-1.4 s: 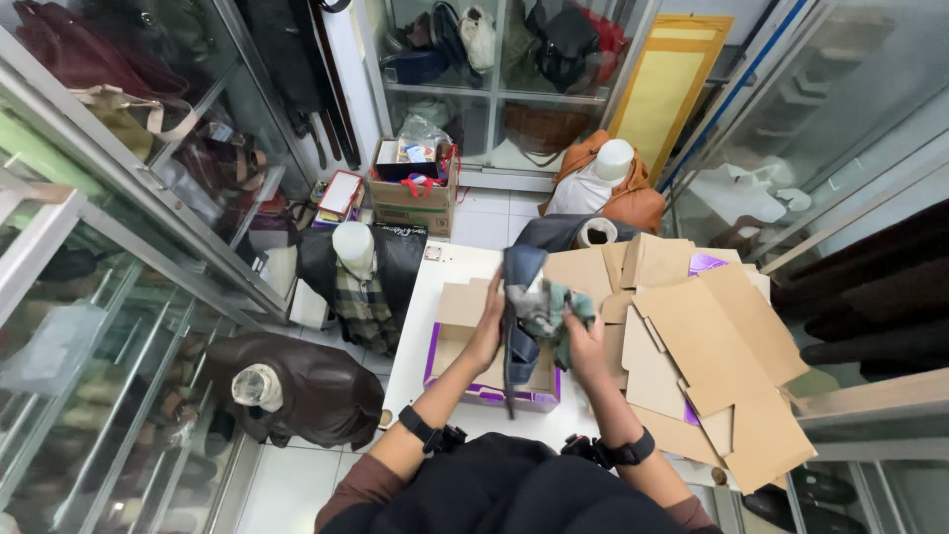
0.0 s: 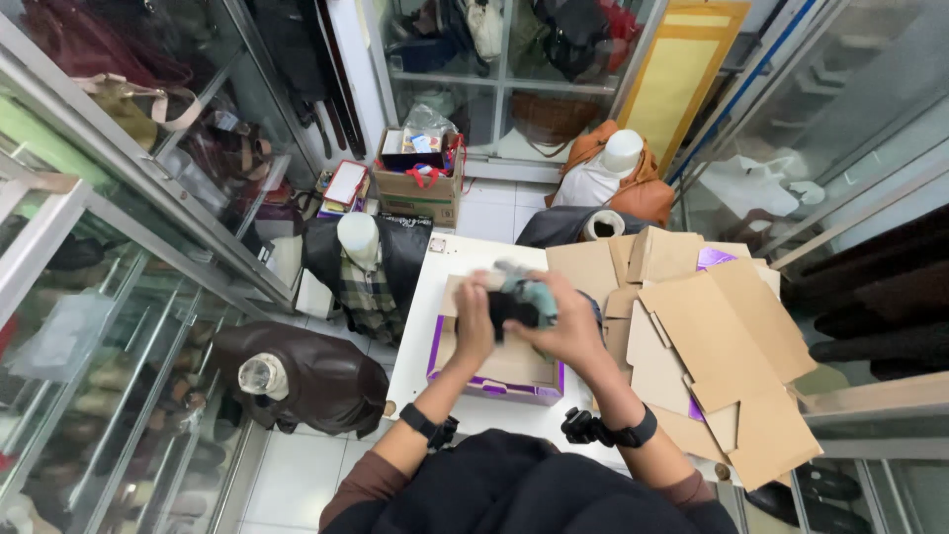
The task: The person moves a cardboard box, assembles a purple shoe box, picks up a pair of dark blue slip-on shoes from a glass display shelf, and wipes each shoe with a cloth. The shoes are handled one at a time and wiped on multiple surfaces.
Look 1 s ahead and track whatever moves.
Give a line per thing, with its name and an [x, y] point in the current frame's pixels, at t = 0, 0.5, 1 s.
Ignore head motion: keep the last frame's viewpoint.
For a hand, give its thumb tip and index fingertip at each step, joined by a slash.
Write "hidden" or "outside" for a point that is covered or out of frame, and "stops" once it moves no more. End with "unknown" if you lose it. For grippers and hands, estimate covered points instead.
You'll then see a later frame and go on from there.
dark blue slip-on shoe: [507, 309] [478, 273] [471, 265]
gray-green cloth: [528, 292] [479, 340] [491, 341]
left hand: [491, 296]/[490, 274] [457, 251]/[503, 265] [457, 274]/[502, 256]
right hand: [509, 328]/[525, 278] [490, 356]/[470, 325] [505, 376]/[473, 326]

